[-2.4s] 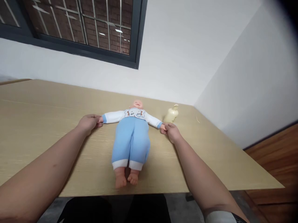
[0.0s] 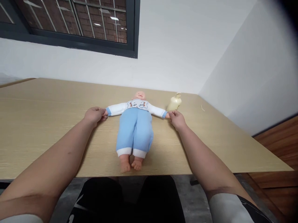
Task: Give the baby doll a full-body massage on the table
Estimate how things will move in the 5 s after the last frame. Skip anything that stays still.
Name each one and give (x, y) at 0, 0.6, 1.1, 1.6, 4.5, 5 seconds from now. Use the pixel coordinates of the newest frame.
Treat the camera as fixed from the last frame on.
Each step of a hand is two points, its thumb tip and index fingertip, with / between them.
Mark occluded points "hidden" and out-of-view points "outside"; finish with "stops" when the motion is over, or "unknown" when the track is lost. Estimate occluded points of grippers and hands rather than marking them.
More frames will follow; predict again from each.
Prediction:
right hand: (169, 112)/(169, 114) (169, 117)/(168, 114) (166, 116)/(168, 116) (169, 113)/(169, 115) (143, 122)/(144, 110) (172, 108)/(171, 109)

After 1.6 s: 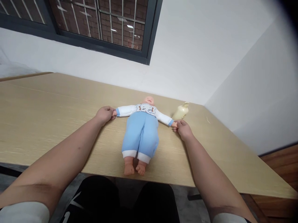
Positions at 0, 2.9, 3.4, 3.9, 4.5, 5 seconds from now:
left hand: (118, 113)/(115, 112) (139, 124)/(141, 112) unknown
right hand: (175, 121)/(175, 123) (149, 126)/(152, 115) (179, 117)/(177, 117) unknown

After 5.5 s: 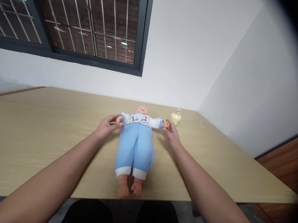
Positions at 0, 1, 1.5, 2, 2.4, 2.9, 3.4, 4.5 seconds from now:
left hand: (123, 123)/(123, 116) (126, 123)/(123, 115) (103, 113)/(111, 117) (133, 132)/(131, 118) (134, 137)/(132, 120) (105, 114)/(111, 117) (129, 125)/(129, 118) (107, 116)/(108, 115)
right hand: (164, 127)/(166, 120) (159, 128)/(163, 119) (175, 124)/(170, 126) (148, 137)/(150, 123) (145, 140)/(148, 125) (174, 123)/(168, 125) (151, 134)/(154, 121) (174, 124)/(168, 124)

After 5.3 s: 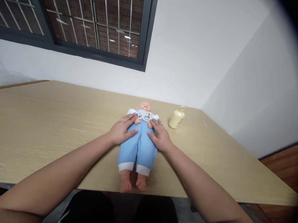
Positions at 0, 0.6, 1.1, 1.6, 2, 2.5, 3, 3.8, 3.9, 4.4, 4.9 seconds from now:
left hand: (138, 131)/(137, 117) (135, 126)/(136, 116) (104, 111)/(111, 115) (132, 122)/(133, 115) (136, 128)/(135, 116) (136, 128)/(136, 116) (136, 128)/(136, 116) (110, 115)/(110, 116) (115, 120)/(114, 114) (135, 140)/(141, 127) (138, 131)/(139, 119)
right hand: (149, 133)/(150, 121) (151, 132)/(154, 119) (177, 123)/(173, 125) (157, 128)/(156, 119) (150, 134)/(152, 122) (151, 132)/(151, 123) (150, 132)/(151, 124) (172, 125)/(172, 125) (169, 127)/(170, 127) (172, 123)/(173, 126) (164, 124)/(167, 116)

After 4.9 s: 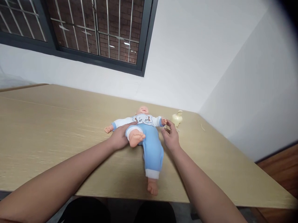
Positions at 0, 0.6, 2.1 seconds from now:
right hand: (162, 128)/(165, 120) (151, 135)/(153, 123) (165, 128)/(171, 119)

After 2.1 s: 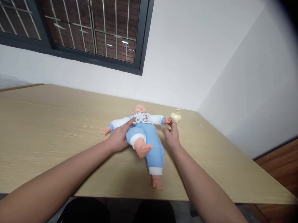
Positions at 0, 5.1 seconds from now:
right hand: (164, 127)/(169, 118) (150, 134)/(153, 119)

